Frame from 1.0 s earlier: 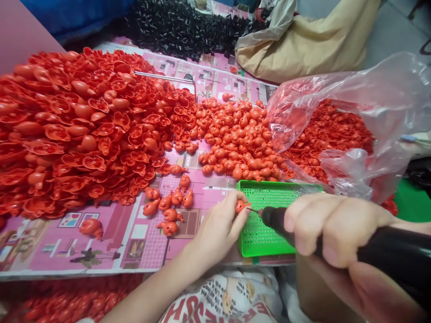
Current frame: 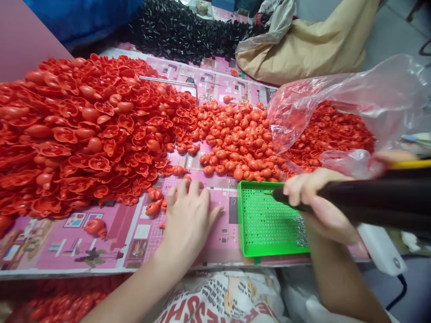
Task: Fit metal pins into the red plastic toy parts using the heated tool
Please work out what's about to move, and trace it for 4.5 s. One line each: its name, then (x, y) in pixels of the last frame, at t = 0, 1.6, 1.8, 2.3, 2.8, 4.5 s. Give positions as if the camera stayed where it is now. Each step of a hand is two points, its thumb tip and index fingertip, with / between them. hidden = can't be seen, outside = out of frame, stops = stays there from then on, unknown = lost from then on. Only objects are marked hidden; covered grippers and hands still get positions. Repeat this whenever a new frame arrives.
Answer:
black electric pin tool: (360, 201) (355, 233) (360, 197) (353, 189) hidden (382, 250)
red plastic toy part: hidden (215, 173) (215, 173) (220, 180) (244, 209) hidden
left hand: (219, 199)/(209, 195) (244, 214)/(244, 214) (217, 197)/(208, 192) (225, 183)/(221, 180) (251, 211)/(249, 208) (254, 216)/(254, 214)
right hand: (311, 197)/(309, 204) (328, 251)/(383, 243) (302, 196)/(302, 203) (280, 190)/(282, 196) unknown

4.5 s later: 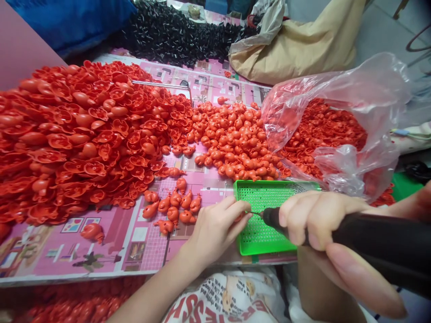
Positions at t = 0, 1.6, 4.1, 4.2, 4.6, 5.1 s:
black electric pin tool: (357, 240) (364, 207) (374, 230) (362, 212) (345, 189) (349, 191)
left hand: (248, 215)/(249, 213) (207, 206)/(202, 200) (219, 211)/(215, 214) (207, 205)/(198, 206) (229, 187)/(235, 181) (233, 201)/(227, 209)
right hand: (332, 243)/(349, 228) (300, 200)/(301, 207) (358, 239)/(398, 213) (330, 213)/(331, 216) (272, 194)/(274, 199) (271, 193)/(275, 196)

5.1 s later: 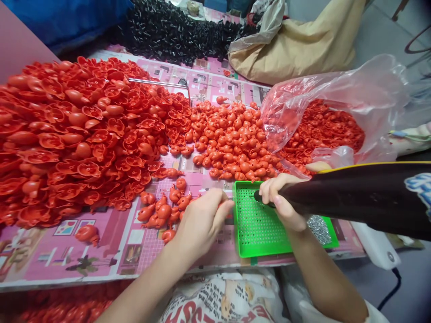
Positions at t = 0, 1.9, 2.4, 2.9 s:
black electric pin tool: (350, 195) hidden (356, 287) hidden
red plastic toy part: hidden (234, 220) (236, 226) (172, 189)
left hand: (232, 203)/(226, 211) (240, 224)/(241, 220) (240, 231)/(242, 234) (199, 202)/(197, 201)

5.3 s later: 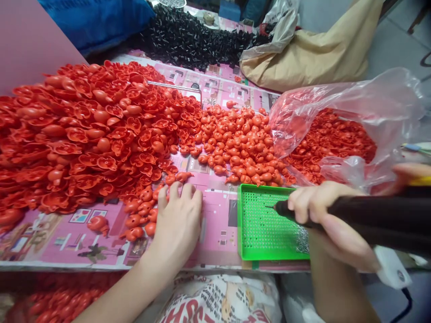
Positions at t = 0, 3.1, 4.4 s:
black electric pin tool: (364, 218) (350, 234) (351, 217)
left hand: (199, 204)/(202, 200) (182, 181)/(187, 171) (214, 167)/(206, 160)
right hand: (317, 213)/(318, 222) (328, 229)/(389, 194) (287, 213)/(290, 222)

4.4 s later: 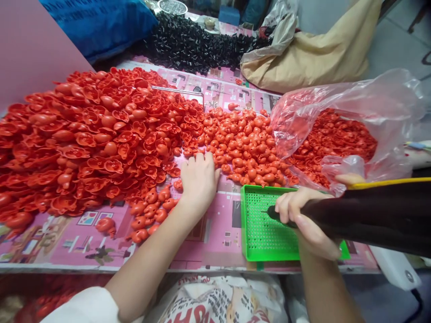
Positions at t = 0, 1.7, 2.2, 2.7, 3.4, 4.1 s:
black electric pin tool: (357, 215) hidden hidden (355, 231) (357, 229) (348, 229)
red plastic toy part: hidden (242, 227) (251, 225) hidden hidden hidden
left hand: (217, 168)/(209, 161) (248, 231)/(249, 232) (254, 221)/(248, 223) (197, 189)/(194, 180) (181, 188)/(181, 182) (193, 194)/(193, 184)

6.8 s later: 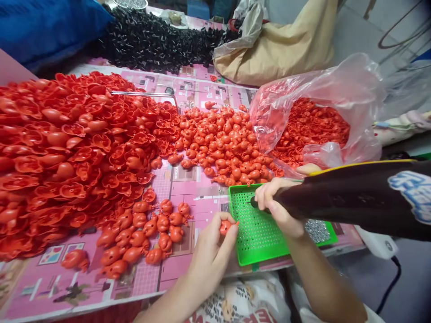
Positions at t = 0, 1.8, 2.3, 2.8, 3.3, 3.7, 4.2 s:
black electric pin tool: (350, 197) (354, 239) (342, 207) (339, 210) (346, 225) (344, 286) (327, 293)
red plastic toy part: hidden hidden hidden (224, 222) (232, 230) (232, 230) (234, 238)
left hand: (234, 227)/(235, 231) (190, 219)/(175, 211) (189, 172)/(189, 170) (229, 222)/(229, 220) (240, 230)/(238, 229) (238, 232)/(239, 230) (238, 242)/(241, 244)
right hand: (264, 202)/(267, 204) (315, 235)/(315, 246) (270, 204)/(272, 210) (271, 206)/(273, 211) (271, 210)/(273, 212) (294, 278)/(294, 269) outside/(300, 314)

